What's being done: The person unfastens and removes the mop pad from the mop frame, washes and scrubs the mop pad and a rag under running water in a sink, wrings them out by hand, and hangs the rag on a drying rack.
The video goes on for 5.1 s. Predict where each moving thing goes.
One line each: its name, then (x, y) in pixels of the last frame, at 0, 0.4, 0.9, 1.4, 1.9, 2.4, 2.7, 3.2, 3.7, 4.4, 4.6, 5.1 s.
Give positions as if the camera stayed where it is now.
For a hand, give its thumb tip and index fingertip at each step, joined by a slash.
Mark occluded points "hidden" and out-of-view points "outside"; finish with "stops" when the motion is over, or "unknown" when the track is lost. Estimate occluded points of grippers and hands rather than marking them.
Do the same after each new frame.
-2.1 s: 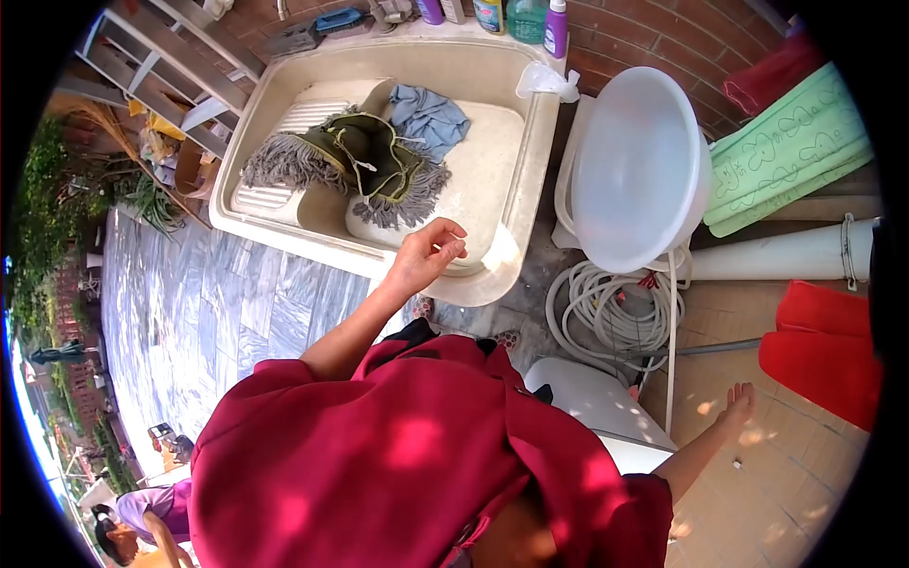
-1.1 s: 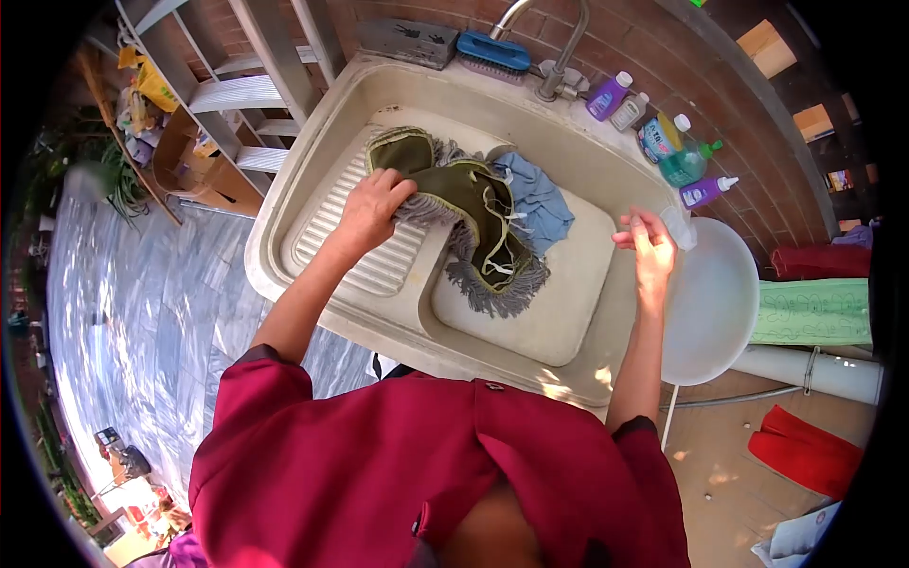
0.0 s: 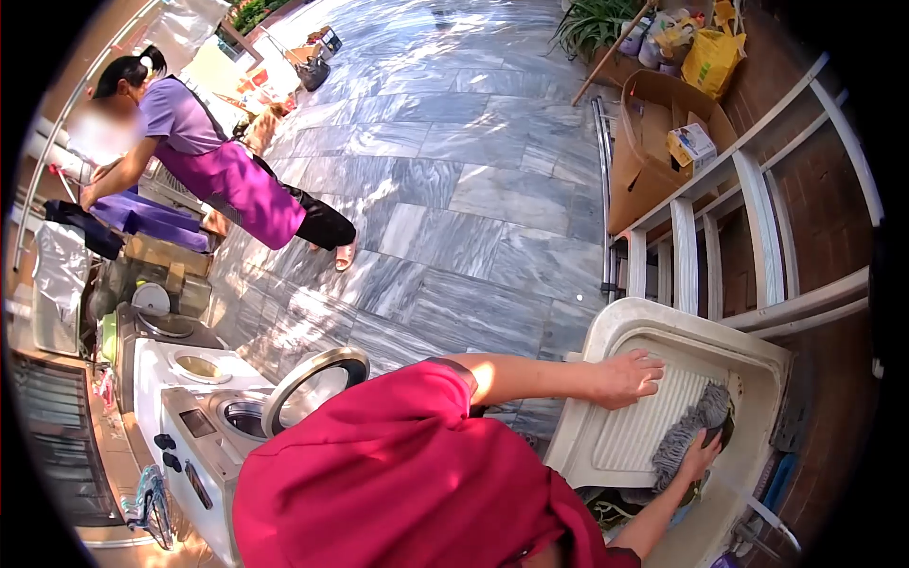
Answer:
green mop pad with gray fringe: (687, 443) (668, 444) (669, 463) (684, 458) (673, 460) (691, 470) (695, 474) (685, 464) (668, 434) (674, 450) (683, 449) (665, 441)
left hand: (632, 403)/(645, 392) (628, 390)/(641, 370) (624, 389)/(634, 375) (625, 385)/(632, 374) (682, 449)/(695, 446) (678, 445)/(701, 449) (676, 447)/(700, 448) (691, 443)/(713, 437) (646, 427)/(658, 426) (629, 376)/(648, 365) (627, 375)/(644, 364) (628, 376)/(638, 367)
right hand: (703, 431)/(720, 433) (663, 446)/(676, 457) (673, 455)/(677, 466) (691, 441)/(696, 452) (675, 449)/(686, 451) (678, 456)/(686, 456) (697, 453)/(688, 461) (721, 448)/(712, 455) (670, 449)/(678, 453) (677, 434)/(689, 439) (695, 435)/(704, 442) (672, 435)/(687, 436)

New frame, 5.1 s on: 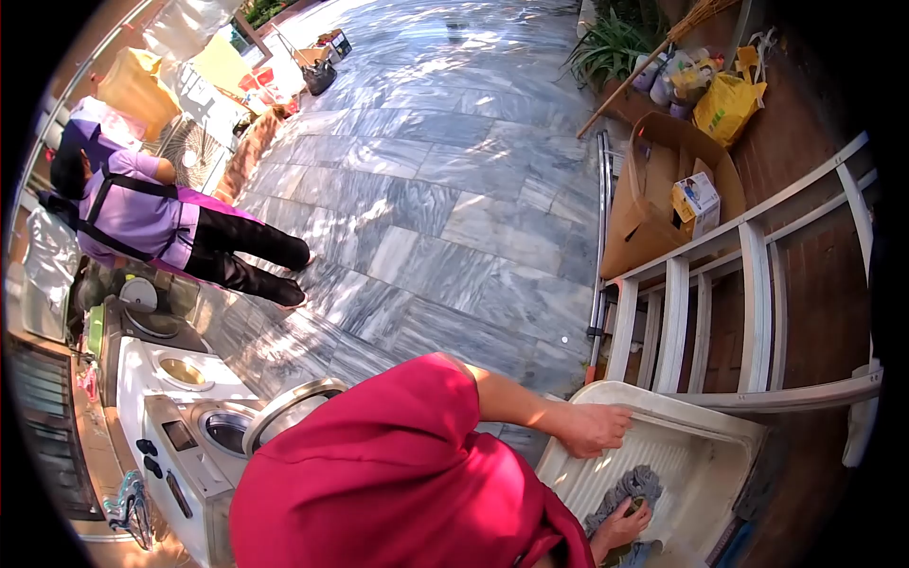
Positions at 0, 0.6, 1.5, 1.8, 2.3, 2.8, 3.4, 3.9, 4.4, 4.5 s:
green mop pad with gray fringe: (628, 504) (629, 500) (639, 512) (664, 506) (642, 510) (637, 510) (664, 504) (669, 500) (645, 493) (642, 499)
left hand: (596, 453)/(607, 445) (607, 462)/(628, 445) (608, 513)/(640, 511) (660, 504)/(687, 496) (624, 508)/(658, 499) (627, 470)/(655, 470) (663, 506)/(681, 503) (665, 506)/(684, 503) (613, 478)/(636, 474) (598, 478)/(628, 476)
right hand: (636, 499)/(651, 500) (627, 451)/(650, 442) (622, 524)/(641, 521) (670, 511)/(685, 510) (649, 510)/(651, 516) (657, 477)/(651, 485) (680, 513)/(676, 516) (683, 509)/(678, 513) (647, 469)/(638, 479) (631, 488)/(640, 488)

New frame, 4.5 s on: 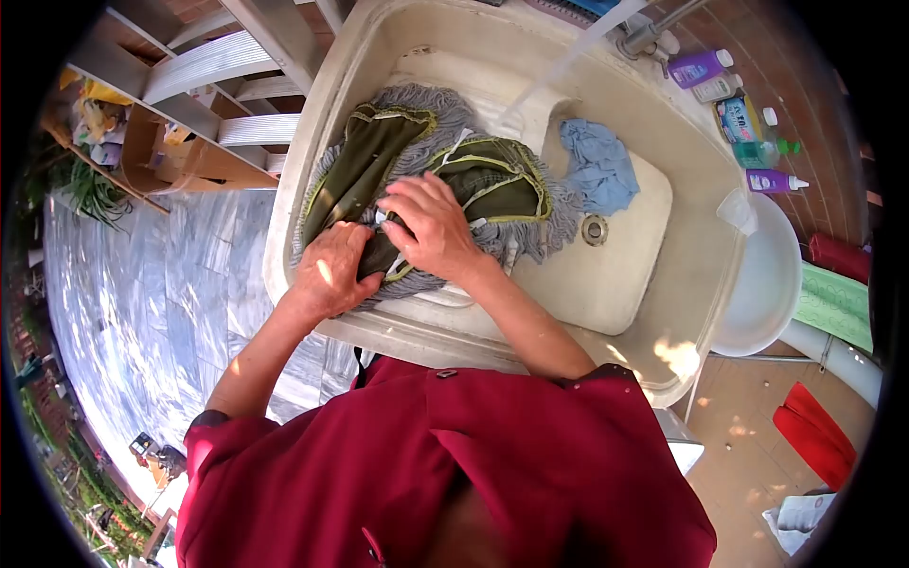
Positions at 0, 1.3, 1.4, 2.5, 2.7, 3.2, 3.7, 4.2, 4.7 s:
green mop pad with gray fringe: (419, 192) (416, 122) (416, 153) (423, 135) (449, 95) (424, 159) (437, 141) (450, 111) (461, 98)
left hand: (378, 276)/(372, 233) (498, 160)/(491, 115) (501, 204)/(494, 153) (466, 193)/(459, 129) (473, 119)/(469, 75) (464, 229)/(447, 172) (465, 232)/(454, 190) (473, 177)/(462, 145) (485, 125)/(475, 95)
right hand: (390, 223)/(390, 208) (496, 113)/(494, 110) (501, 145)/(500, 144) (497, 184)/(493, 129) (504, 117)/(499, 78) (470, 186)/(481, 184) (470, 168)/(485, 181) (479, 111)/(488, 127) (499, 81)/(506, 93)

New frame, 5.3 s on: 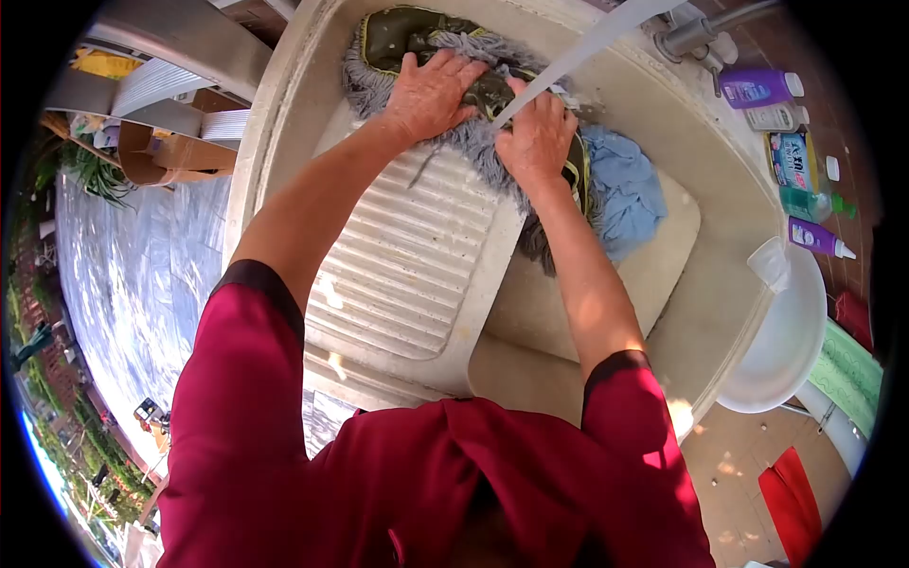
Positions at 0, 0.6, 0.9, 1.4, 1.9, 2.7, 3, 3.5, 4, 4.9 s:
green mop pad with gray fringe: (486, 111) (471, 146) (496, 145) (516, 112) (482, 233) (530, 133) (532, 130) (502, 224) (482, 252) (441, 174)
left hand: (470, 113)/(482, 67) (470, 170)/(452, 129) (490, 167)/(483, 124) (484, 104)/(506, 61) (439, 281)/(474, 199) (381, 154)/(389, 111) (390, 197)/(373, 156) (496, 194)/(499, 162) (447, 284)/(463, 210) (434, 158)/(448, 119)
right hand: (497, 126)/(516, 92) (475, 148)/(505, 142) (505, 158)/(532, 140) (485, 104)/(507, 86) (468, 231)/(483, 242) (520, 90)/(529, 93) (516, 91)/(529, 100) (481, 225)/(497, 235) (462, 278)/(476, 289) (451, 153)/(456, 133)

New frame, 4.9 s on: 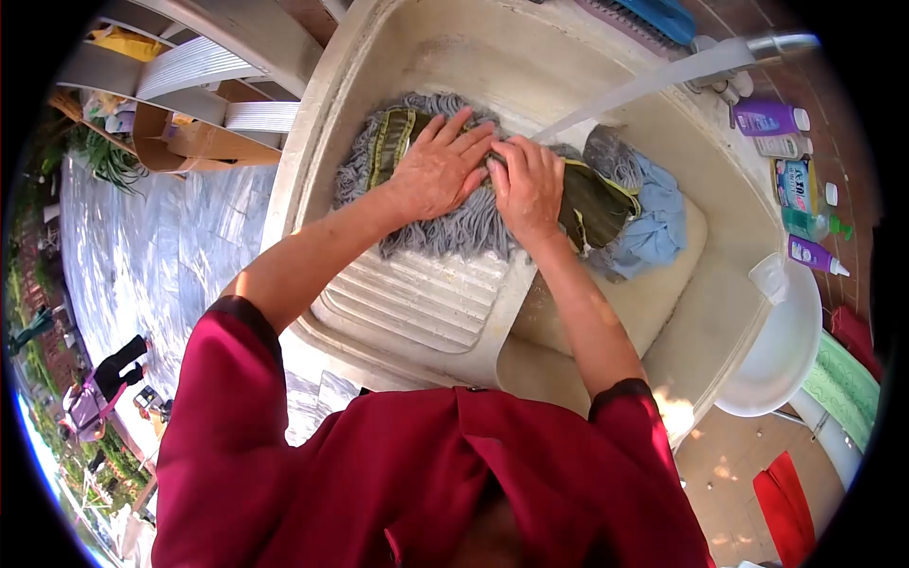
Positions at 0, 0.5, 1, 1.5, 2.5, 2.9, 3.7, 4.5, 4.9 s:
green mop pad with gray fringe: (483, 182) (483, 215) (493, 151) (503, 122) (549, 140) (493, 227) (528, 130) (492, 264) (493, 164)
left hand: (477, 166)/(492, 131) (472, 278)/(486, 201) (482, 189)/(493, 134) (499, 141)/(511, 90) (530, 133)/(497, 87) (407, 263)/(393, 211) (340, 322)/(323, 297) stops
right hand: (494, 163)/(501, 145) (488, 212)/(504, 224) (507, 134)/(518, 148) (519, 92)/(531, 103) (533, 85)/(537, 81) (448, 212)/(451, 177) (507, 108)/(508, 90) (449, 259)/(444, 246) (420, 137)/(423, 131)

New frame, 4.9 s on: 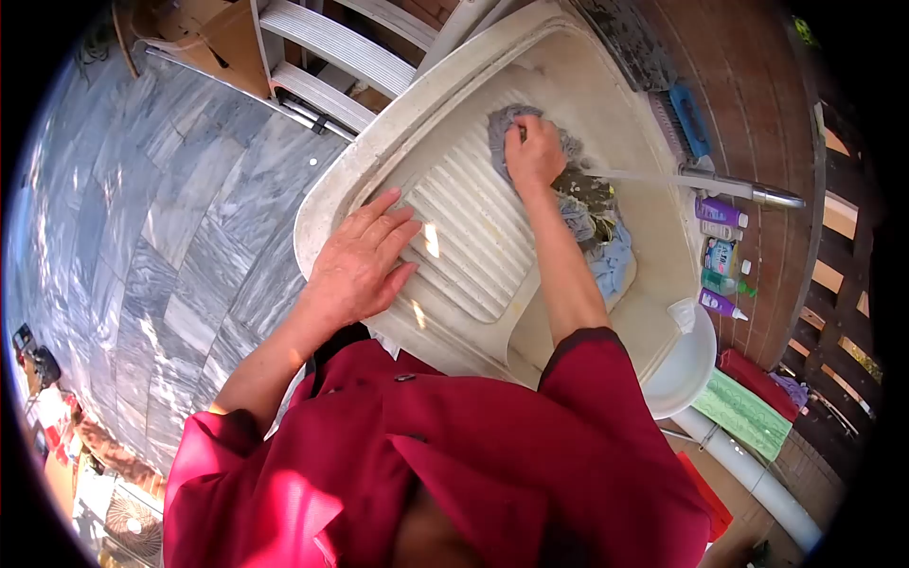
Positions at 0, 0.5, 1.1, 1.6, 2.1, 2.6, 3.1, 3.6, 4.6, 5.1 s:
green mop pad with gray fringe: (561, 177) (520, 214) (546, 228) (560, 170) (543, 208) (554, 201) (548, 147) (520, 214) (476, 171) (523, 194)
left hand: (407, 267)/(416, 226) (527, 234)/(553, 183) (522, 266)/(547, 215) (539, 170)/(565, 145) (548, 238)/(569, 191) (539, 246)/(568, 211) (559, 166)/(583, 150) (427, 271)/(460, 238) (560, 208)/(576, 165) (544, 235)/(560, 195)
right hand: (509, 130)/(513, 126) (540, 200)/(551, 183) (550, 218)/(554, 229) (572, 146)/(572, 157) (574, 198)/(580, 195) (566, 207)/(568, 218) (592, 144)/(588, 153) (494, 218)/(502, 217) (562, 181)/(569, 160) (572, 187)/(564, 194)

